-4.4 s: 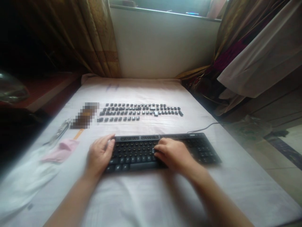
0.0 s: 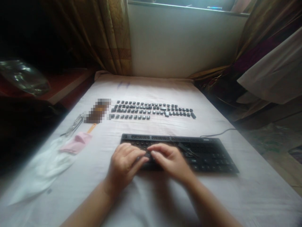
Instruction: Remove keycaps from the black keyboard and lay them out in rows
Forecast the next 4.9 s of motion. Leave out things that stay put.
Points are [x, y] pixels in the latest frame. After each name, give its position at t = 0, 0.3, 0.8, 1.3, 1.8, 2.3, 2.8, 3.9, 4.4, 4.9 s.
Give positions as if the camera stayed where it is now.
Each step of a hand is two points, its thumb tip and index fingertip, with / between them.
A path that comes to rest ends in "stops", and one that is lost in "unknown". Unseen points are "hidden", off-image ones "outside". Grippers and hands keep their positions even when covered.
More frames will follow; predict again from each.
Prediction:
black keycap: [148, 153] [148, 153] [148, 154] [148, 155] [149, 155] [151, 156] [155, 149] [146, 160] [144, 159] [146, 158]
left hand: [146, 157]/[144, 155] [145, 156]/[146, 151] [146, 157]/[146, 152] [144, 156]/[150, 151] [143, 156]/[149, 152] [139, 154]/[145, 147] [136, 149]/[142, 145] [141, 162]/[143, 159] [141, 161]/[142, 159] [143, 160]/[144, 159]
right hand: [152, 152]/[147, 152] [152, 153]/[146, 153] [152, 155]/[147, 153] [149, 159]/[146, 155] [148, 159]/[143, 157] [151, 159]/[145, 154] [156, 149]/[154, 148] [153, 159]/[148, 160] [149, 161]/[144, 156] [150, 158]/[145, 159]

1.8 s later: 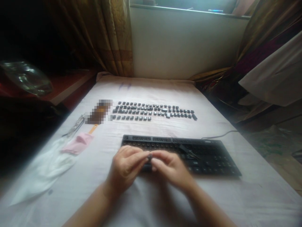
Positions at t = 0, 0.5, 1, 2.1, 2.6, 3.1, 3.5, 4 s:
black keycap: [150, 157] [152, 157] [157, 150] [148, 162] [146, 161] [148, 160] [149, 161] [150, 152]
left hand: [144, 158]/[151, 154] [140, 155]/[147, 149] [137, 150]/[143, 146] [142, 164]/[144, 160] [142, 162]/[143, 161] [144, 161]/[146, 160] [144, 160]/[146, 161] [139, 154]/[143, 150]
right hand: [150, 161]/[145, 158] [153, 161]/[147, 156] [157, 150]/[155, 149] [154, 161]/[149, 161] [150, 162]/[145, 158] [152, 159]/[147, 160] [151, 159]/[145, 163] [153, 155]/[148, 155]

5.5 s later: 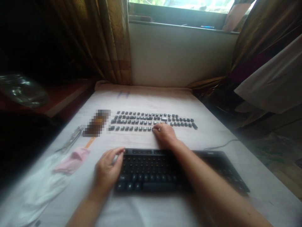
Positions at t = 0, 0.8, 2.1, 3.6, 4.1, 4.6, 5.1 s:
wire keycap puller: hidden hidden hidden [204, 161] [212, 157] [210, 158] [207, 175]
black keycap: hidden hidden hidden [185, 168] [189, 163] [185, 164] [173, 168]
left hand: [121, 153]/[123, 149] [121, 153]/[124, 150] [120, 153]/[120, 148] [143, 171]/[140, 149] [155, 190]/[155, 158] [172, 178]/[170, 161] [167, 168]/[169, 163]
right hand: [154, 129]/[153, 128] [154, 129]/[153, 129] [195, 159]/[194, 162] [190, 166]/[186, 167] [199, 159]/[196, 159] [197, 161]/[195, 160] [185, 174]/[181, 171]

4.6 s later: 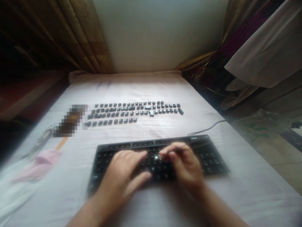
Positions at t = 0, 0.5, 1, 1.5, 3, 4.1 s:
wire keycap puller: [178, 150] [174, 175] [168, 156] [169, 155] hidden hidden
black keycap: [157, 158] [147, 163] [137, 150] [136, 149] [142, 121] [139, 120]
left hand: [146, 172]/[145, 154] [142, 162]/[144, 157] [133, 153]/[137, 147] [134, 152]/[134, 148] [106, 134]/[105, 128] [97, 131]/[99, 128]
right hand: [171, 153]/[168, 151] [157, 169]/[151, 166] [169, 151]/[160, 144] [172, 149]/[161, 146] [145, 124]/[143, 121] [156, 121]/[152, 122]

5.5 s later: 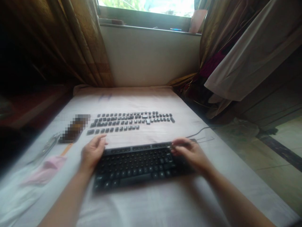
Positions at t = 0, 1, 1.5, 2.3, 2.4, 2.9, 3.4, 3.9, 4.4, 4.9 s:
wire keycap puller: [188, 142] [166, 154] [171, 155] [167, 152] [166, 153] [159, 156] [151, 164] [150, 164] [147, 161] [147, 161]
black keycap: hidden [161, 161] [161, 161] [155, 157] [151, 157] [144, 159] [139, 155] [138, 156] [139, 157] [146, 130]
left hand: [104, 140]/[104, 136] [105, 140]/[106, 137] [117, 147]/[117, 150] [128, 152]/[128, 148] [138, 161]/[138, 153] [143, 165]/[144, 162] [138, 160]/[136, 156] [137, 161]/[136, 156] [137, 161]/[138, 158] [117, 143]/[116, 137]
right hand: [174, 145]/[172, 143] [163, 156]/[162, 160] [165, 158]/[162, 159] [161, 154]/[157, 155] [158, 155]/[155, 155] [151, 158]/[146, 157] [150, 155]/[144, 154] [152, 155]/[146, 154] [141, 159]/[137, 155] [147, 134]/[145, 132]

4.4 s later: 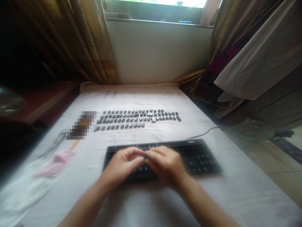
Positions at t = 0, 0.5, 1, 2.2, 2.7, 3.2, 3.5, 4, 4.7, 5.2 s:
wire keycap puller: [154, 158] [154, 158] [154, 158] [154, 158] [156, 161] [177, 126] [198, 146] [189, 154] [188, 154] [194, 145]
black keycap: [145, 156] [152, 128] [147, 125] stops
left hand: [143, 160]/[144, 157] [123, 140]/[122, 134] [105, 135]/[107, 133] [106, 136]/[108, 134] [106, 136]/[108, 134] [107, 136]/[108, 134] [107, 136]/[108, 134] [109, 136]/[109, 134] [129, 151]/[130, 143] [129, 150]/[130, 143]
right hand: [147, 157]/[144, 154] [152, 133]/[150, 130] [149, 126]/[148, 126] [157, 151]/[149, 151] [155, 153]/[155, 156] [173, 141]/[171, 132] [183, 149]/[182, 149] [178, 156]/[175, 158] [179, 157]/[174, 158] [183, 149]/[180, 149]

